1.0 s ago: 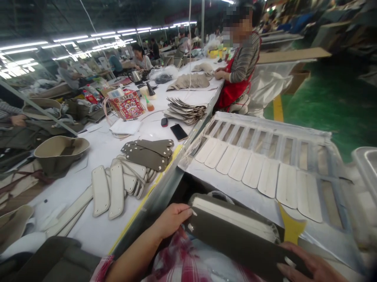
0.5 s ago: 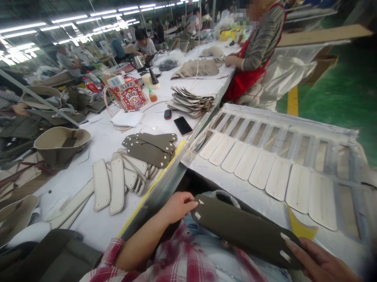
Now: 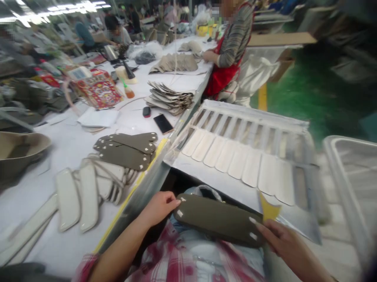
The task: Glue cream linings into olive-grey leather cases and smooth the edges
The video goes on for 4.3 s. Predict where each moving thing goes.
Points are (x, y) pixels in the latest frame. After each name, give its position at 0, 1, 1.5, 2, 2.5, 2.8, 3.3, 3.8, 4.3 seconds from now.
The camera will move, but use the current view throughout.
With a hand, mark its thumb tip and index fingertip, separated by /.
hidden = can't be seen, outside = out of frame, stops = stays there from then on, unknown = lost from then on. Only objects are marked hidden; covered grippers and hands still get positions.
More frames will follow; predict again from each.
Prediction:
olive-grey leather case with white tabs: (218, 220) (217, 220) (219, 218) (219, 220) (218, 219) (216, 220) (214, 218) (215, 219) (209, 216)
left hand: (178, 201)/(172, 208) (250, 251)/(254, 216) (255, 250)/(255, 217) (256, 251)/(256, 218) (254, 251)/(253, 217) (255, 251)/(254, 218) (254, 260)/(258, 235) (171, 202)/(166, 209) (175, 203)/(169, 207)
right hand: (255, 223)/(261, 236) (263, 229)/(268, 241) (264, 229)/(271, 241) (263, 229)/(271, 242) (260, 228)/(271, 237) (256, 226)/(265, 234) (256, 226)/(264, 233) (189, 228)/(190, 194) (183, 223)/(184, 195)

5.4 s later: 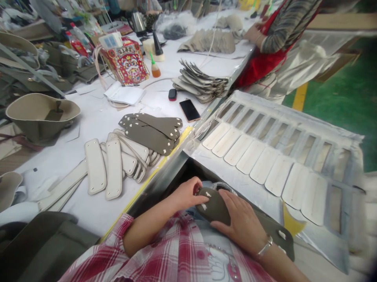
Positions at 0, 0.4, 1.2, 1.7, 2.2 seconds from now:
olive-grey leather case with white tabs: (242, 220) (244, 223) (248, 225) stops
left hand: (207, 200)/(202, 188) (216, 212)/(220, 190) (244, 243)/(244, 209) (264, 252)/(264, 220) (290, 268)/(286, 234)
right hand: (214, 221)/(218, 192) (217, 221)/(222, 194) (256, 245)/(256, 214) (283, 258)/(281, 219) (301, 250)/(288, 231)

